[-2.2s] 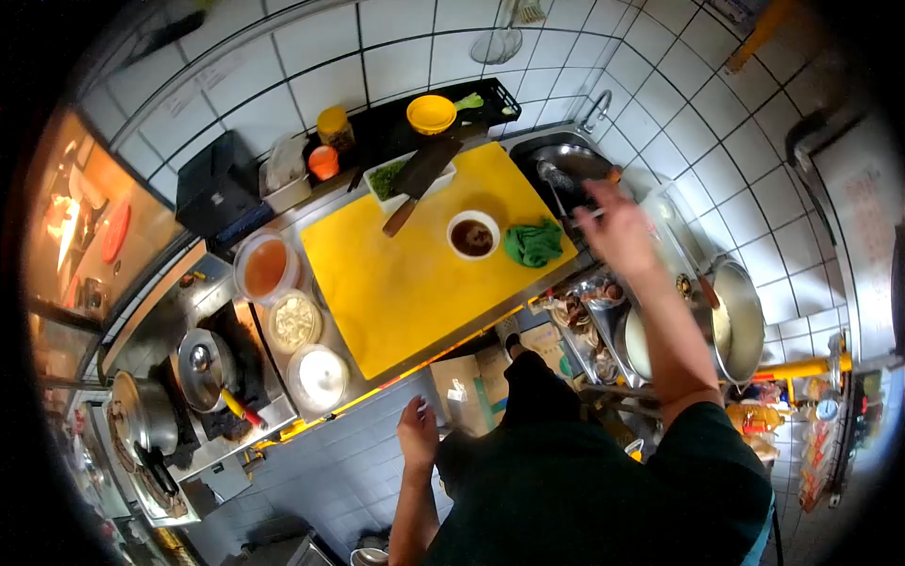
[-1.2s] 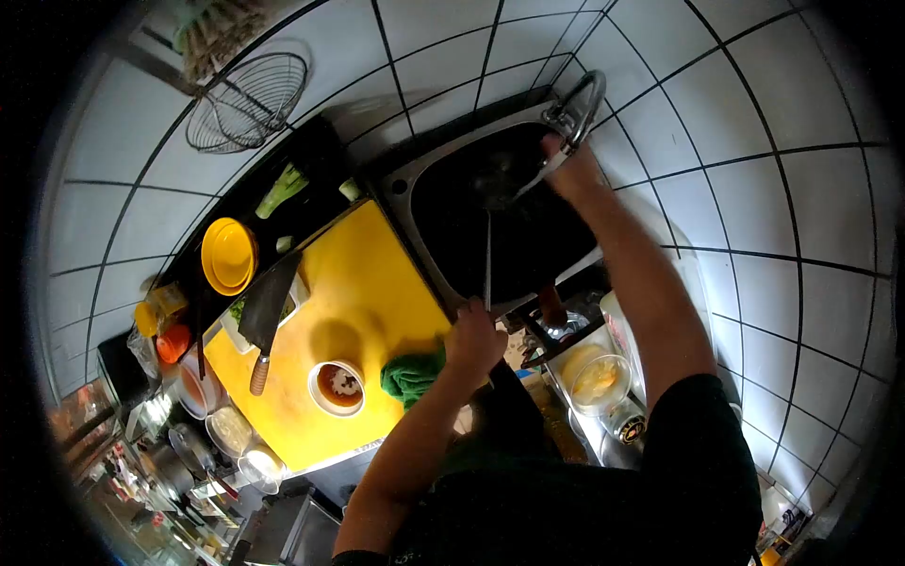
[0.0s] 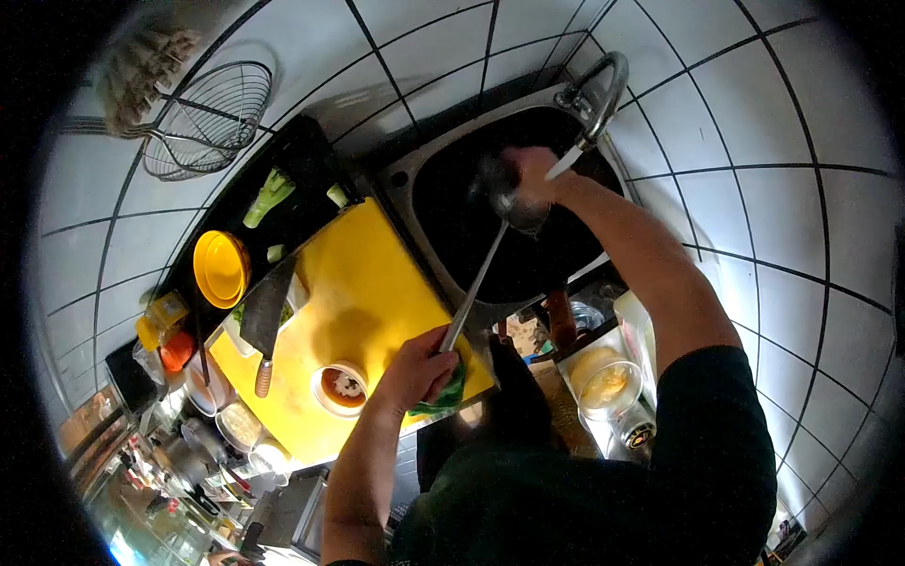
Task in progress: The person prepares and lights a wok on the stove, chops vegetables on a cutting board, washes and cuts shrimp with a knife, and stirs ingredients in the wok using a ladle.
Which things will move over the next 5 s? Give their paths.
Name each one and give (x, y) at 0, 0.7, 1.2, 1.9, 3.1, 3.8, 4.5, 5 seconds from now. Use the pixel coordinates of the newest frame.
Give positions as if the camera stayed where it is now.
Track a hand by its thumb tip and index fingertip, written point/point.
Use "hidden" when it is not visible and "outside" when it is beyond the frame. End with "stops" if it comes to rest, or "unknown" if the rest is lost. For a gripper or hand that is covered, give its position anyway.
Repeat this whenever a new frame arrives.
long steel ladle with wooden handle: (496, 242) (476, 258) (401, 275) (413, 264) (407, 306) (301, 473) (274, 515) (257, 514)
black wok with wooden handle: (509, 205) (509, 205) (509, 205) (509, 205) (509, 205) (504, 257) outside outside
steel wool scourer: (499, 178) (480, 205) (469, 220) (516, 212) (565, 159) (488, 300) (356, 523) hidden
left hand: (455, 358)/(462, 339) (425, 381)/(425, 344) (398, 416)/(383, 388) (404, 409)/(388, 381) (404, 465)/(384, 445) (374, 537)/(342, 531) (339, 565)/(317, 565) outside
right hand: (516, 190)/(513, 172) (544, 184)/(553, 179) (473, 232)/(470, 219) (523, 224)/(519, 223) (603, 240)/(572, 201) (429, 161)/(432, 140) outside unknown

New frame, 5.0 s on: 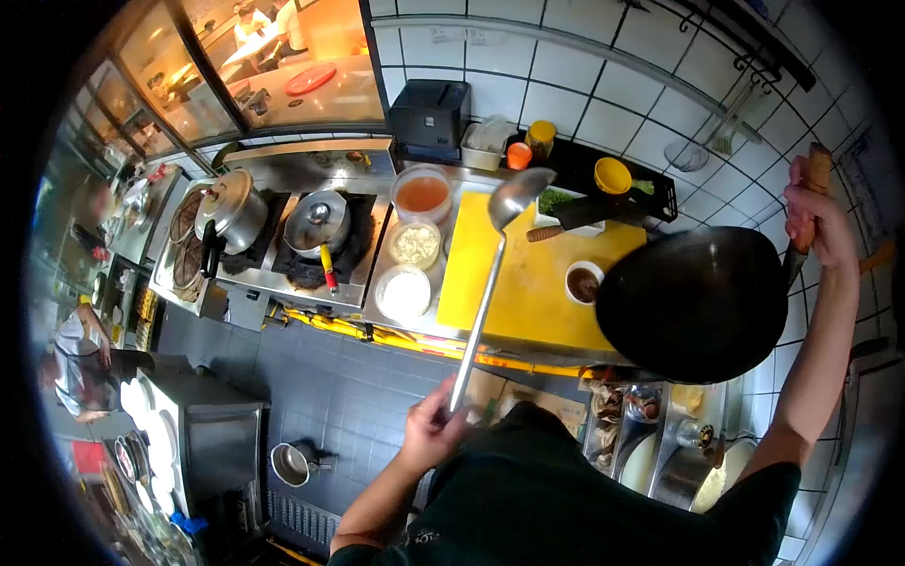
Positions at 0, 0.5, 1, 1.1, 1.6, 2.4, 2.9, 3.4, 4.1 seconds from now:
long steel ladle with wooden handle: (496, 262) (386, 296) (486, 311) (298, 247) stops
black wok with wooden handle: (693, 304) (553, 325) (503, 297) (493, 290) (392, 235) (303, 214) (304, 234) (311, 226) (315, 218)
steel saucepan with red handle: (317, 224) (317, 224) (317, 224) (317, 224) (315, 223) (236, 351) (226, 369) (221, 352) (235, 323)
small ladle with yellow handle: (322, 238) (322, 238) (322, 238) (322, 238) (322, 234) (241, 367) (233, 387) (226, 372) (231, 347)
left hand: (462, 413)/(455, 378) (444, 484)/(438, 440) (479, 427)/(472, 398) (414, 397)/(426, 392) (330, 268)/(328, 265) (252, 412)/(250, 408) (248, 437)/(245, 427) (236, 435)/(233, 424) (215, 408)/(223, 406)
right hand: (788, 185)/(794, 180) (699, 294)/(720, 283) (641, 331)/(669, 326) (631, 327)/(661, 322) (429, 277)/(458, 283) (280, 216)/(290, 225) (272, 261)/(281, 261) (285, 243)/(295, 241) (296, 245)/(305, 248)

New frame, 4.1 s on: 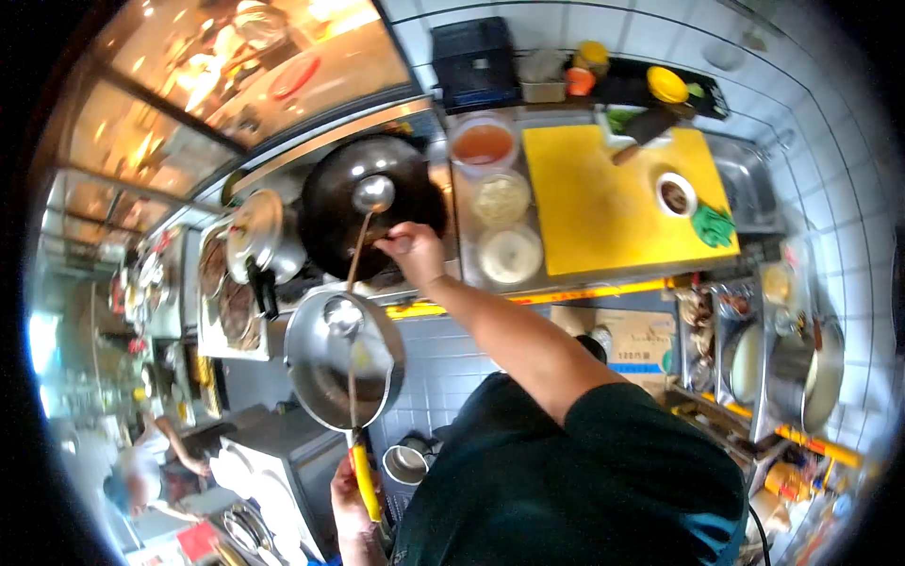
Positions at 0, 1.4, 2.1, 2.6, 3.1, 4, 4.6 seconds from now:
long steel ladle with wooden handle: (362, 238) (362, 238) (362, 238) (370, 239) (347, 257) (360, 248) (375, 228)
steel saucepan with red handle: (344, 359) (572, 147) (561, 148) stops
small ladle with yellow handle: (352, 389) (581, 169) (579, 168) (579, 168) hidden hidden hidden
white bowl of brown sauce: (674, 195) (682, 190) (690, 191) (630, 151) (514, 145) (388, 154) (413, 138)
left hand: (361, 467)/(367, 459) (595, 218)/(586, 216) (378, 309)/(348, 303) (370, 292)/(375, 292) (358, 325)/(347, 313) (365, 302)/(366, 296) (356, 245)/(381, 222)
right hand: (381, 241)/(393, 240) (691, 207)/(686, 213) (707, 206)/(710, 208) (662, 165)/(664, 167) (551, 145)/(553, 145) (416, 145)/(419, 142) (452, 130)/(455, 128)

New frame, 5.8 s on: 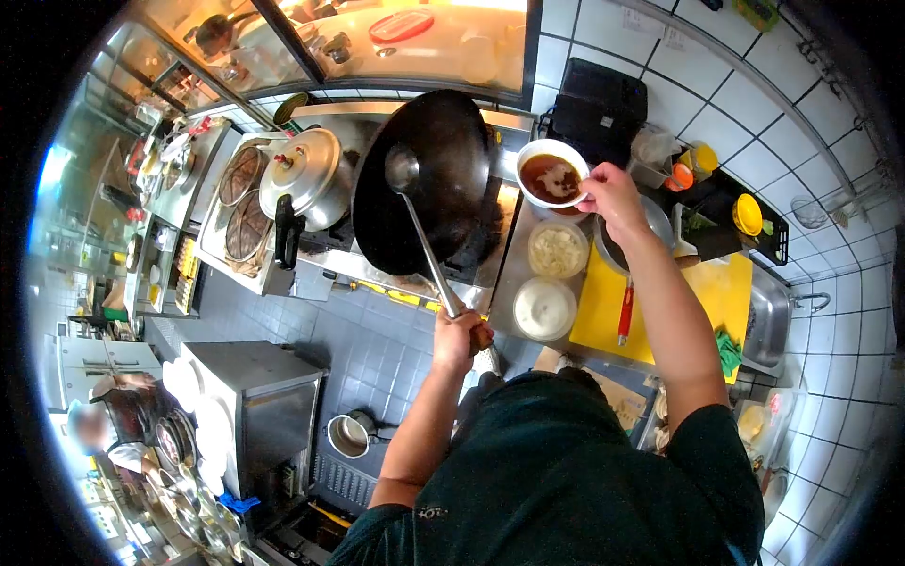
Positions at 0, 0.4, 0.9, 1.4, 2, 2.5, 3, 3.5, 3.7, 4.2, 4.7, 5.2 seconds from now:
long steel ladle with wooden handle: (420, 233) (424, 244) (399, 251) (375, 253) (390, 245) (396, 244) (395, 244) (404, 255) (407, 238) (421, 234) stops
white bowl of brown sauce: (553, 174) (525, 177) (478, 173) (455, 172) (437, 155) (432, 148) (422, 148) (437, 156) (524, 189) (785, 265) (775, 240) (776, 240)
left hand: (478, 314)/(473, 312) (445, 280)/(453, 272) (418, 313)/(414, 312) (395, 337)/(391, 333) (405, 340)/(398, 328) (412, 341)/(401, 328) (411, 344)/(402, 334) (402, 343)/(399, 332) (392, 317)/(391, 304) (404, 314)/(389, 294) (431, 341)/(407, 310) (550, 401)/(535, 376)
right hand: (581, 184)/(584, 182) (553, 180)/(556, 178) (496, 169)/(502, 166) (473, 162)/(479, 155) (452, 145)/(456, 139) (446, 145)/(446, 133) (437, 149)/(436, 134) (460, 167)/(466, 166) (562, 209)/(565, 204) (792, 283)/(790, 284) (793, 250)/(786, 257) (722, 356)/(733, 337)

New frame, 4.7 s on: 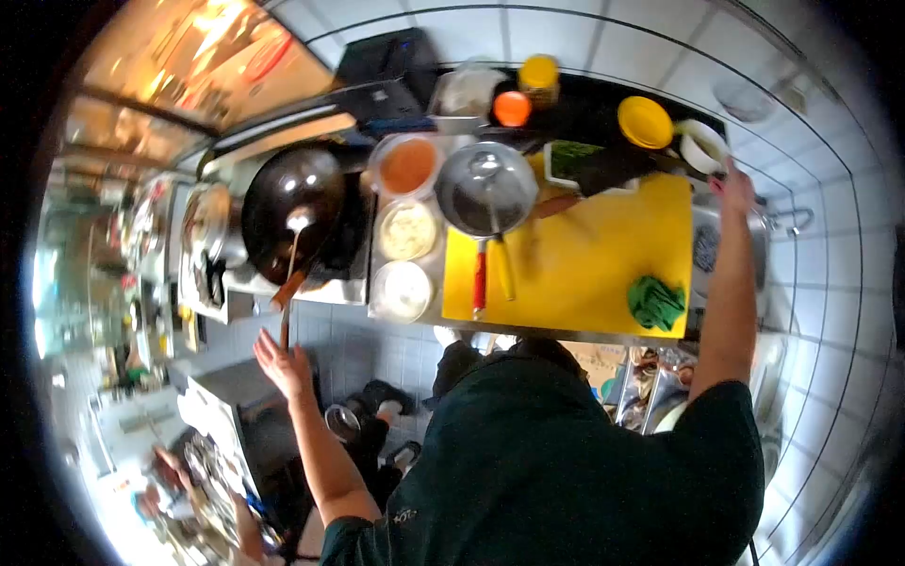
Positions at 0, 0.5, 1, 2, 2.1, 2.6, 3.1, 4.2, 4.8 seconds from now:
green cloth: (655, 303) (655, 298) (616, 254) (619, 258) (619, 258) (619, 258) (619, 258) (587, 238) (606, 249)
cleaver with wooden handle: (604, 173) (604, 173) (604, 173) (686, 316) (687, 340) (644, 540) (661, 503) hidden hidden
left hand: (292, 346)/(261, 329) (410, 383)/(377, 364) (441, 348)/(413, 317) (492, 338)/(497, 312) (519, 347)/(523, 315) (537, 431)/(563, 420) (597, 438)/(618, 434) (481, 349)/(493, 326) (550, 326)/(566, 302)
right hand: (728, 157)/(723, 167) (640, 311)/(654, 285) (588, 261)/(605, 232) (641, 349)/(636, 350) (640, 372)/(636, 371) (617, 536)/(616, 519) (653, 503)/(649, 491) (576, 257)/(590, 233) (710, 173)/(721, 169)

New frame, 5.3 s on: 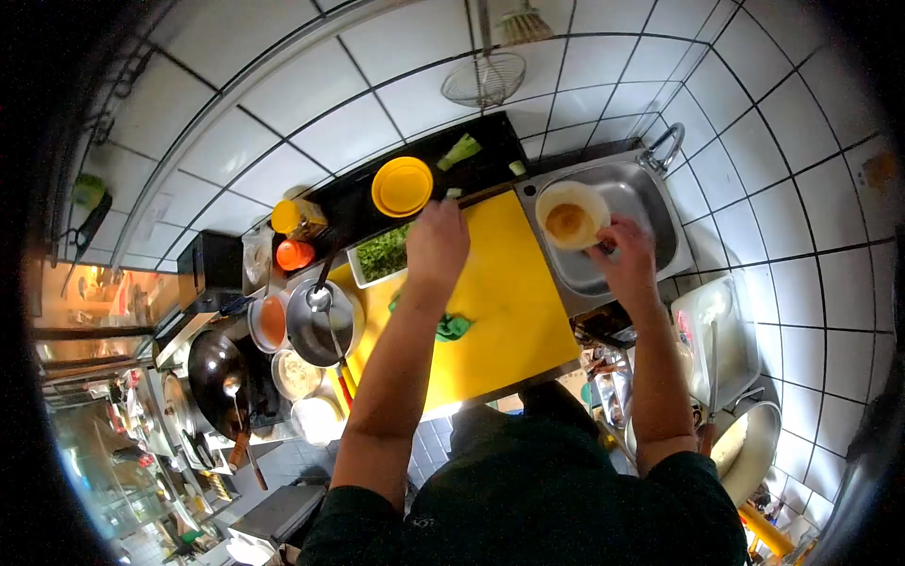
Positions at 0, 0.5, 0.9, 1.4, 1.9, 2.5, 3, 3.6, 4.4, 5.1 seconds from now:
white bowl of brown sauce: (571, 215) (579, 241) (580, 239) (580, 234) (569, 215) (533, 177) (483, 153) stops
green cloth: (444, 323) (444, 323) (444, 323) (444, 323) (444, 323) (444, 323) (444, 323) (391, 333) (410, 365) (410, 365)
cleaver with wooden handle: hidden hidden hidden hidden hidden hidden hidden hidden (669, 494) (575, 483)
large green vegetable stalk: (458, 151) (458, 151) (458, 151) (458, 151) (458, 151) (449, 147) (484, 315) (486, 304) stops
small green stalk piece: (518, 167) (518, 167) (518, 168) (511, 149) (492, 223) (473, 294) stops
left hand: (456, 215)/(451, 215) (464, 188)/(456, 189) (519, 171)/(507, 162) (509, 159)/(502, 153) (477, 286)/(469, 273) (457, 159)/(451, 153) (489, 328)/(473, 315) (449, 361)/(433, 331) (477, 486)/(485, 471) (493, 516)/(494, 510)
right hand: (596, 246)/(603, 234) (603, 271)/(613, 258) (604, 270)/(614, 255) (601, 267)/(613, 253) (598, 244)/(610, 230) (561, 208)/(572, 193) (507, 172)/(514, 151) (472, 351)/(490, 322) (633, 498)/(622, 497) (527, 505)/(531, 506)

